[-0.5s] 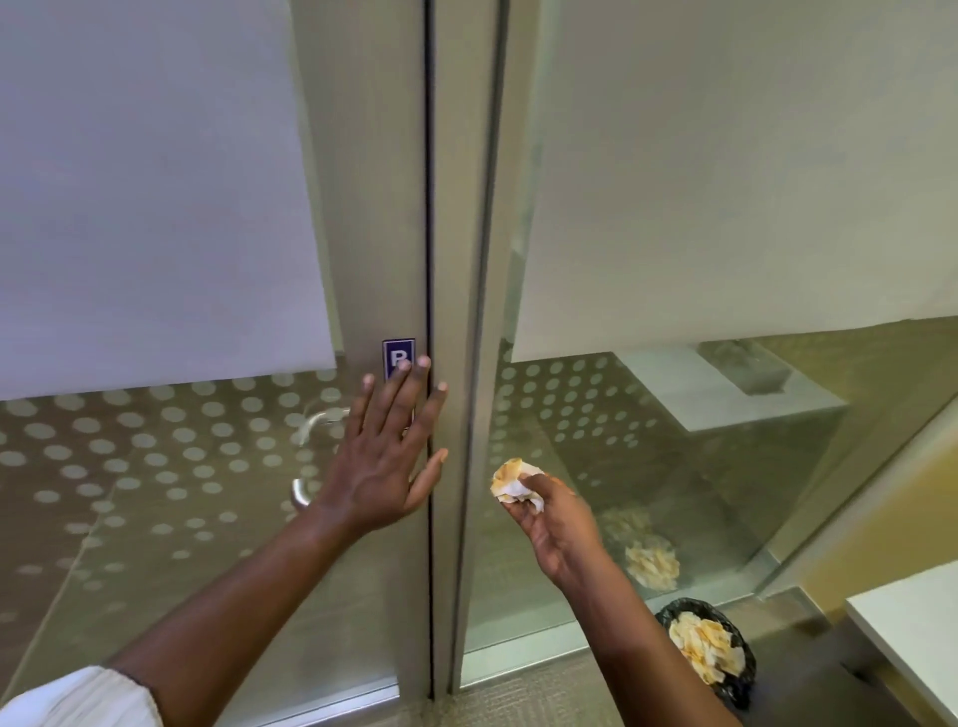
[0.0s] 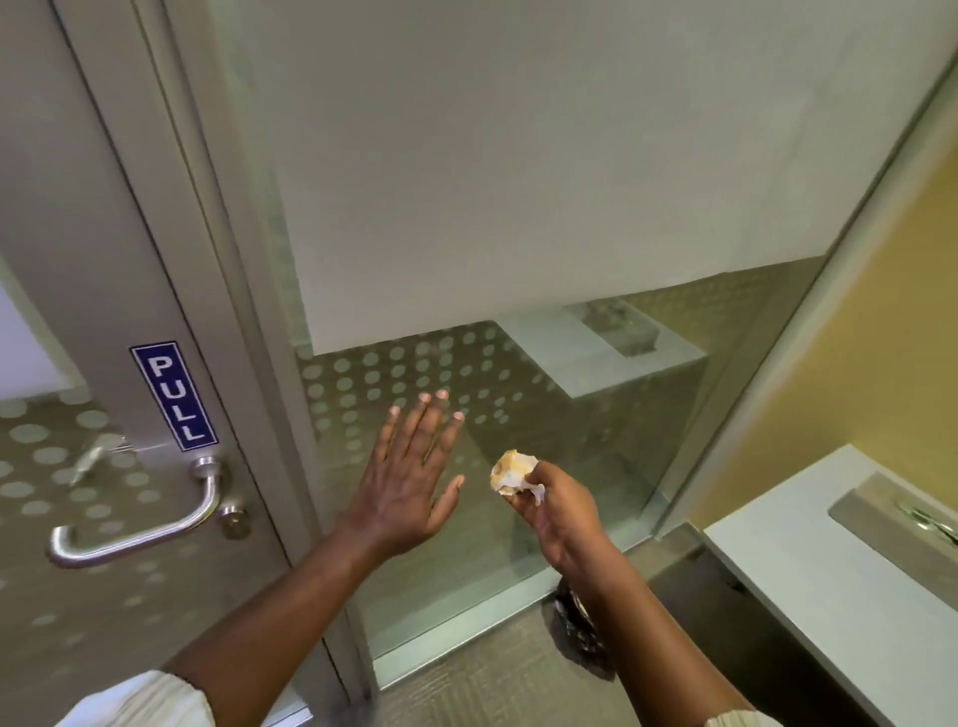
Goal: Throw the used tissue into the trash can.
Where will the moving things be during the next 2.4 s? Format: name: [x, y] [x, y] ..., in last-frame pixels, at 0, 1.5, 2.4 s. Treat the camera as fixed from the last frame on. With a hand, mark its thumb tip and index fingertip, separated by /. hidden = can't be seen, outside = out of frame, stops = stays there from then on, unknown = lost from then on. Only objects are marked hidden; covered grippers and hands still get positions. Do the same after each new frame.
crumpled stained tissue: [515, 474] [671, 511] [628, 576]
left hand: [457, 470]/[450, 407] [628, 515]/[622, 480] [600, 583]/[592, 557]
right hand: [524, 481]/[512, 466] [676, 516]/[674, 507] [632, 575]/[639, 567]

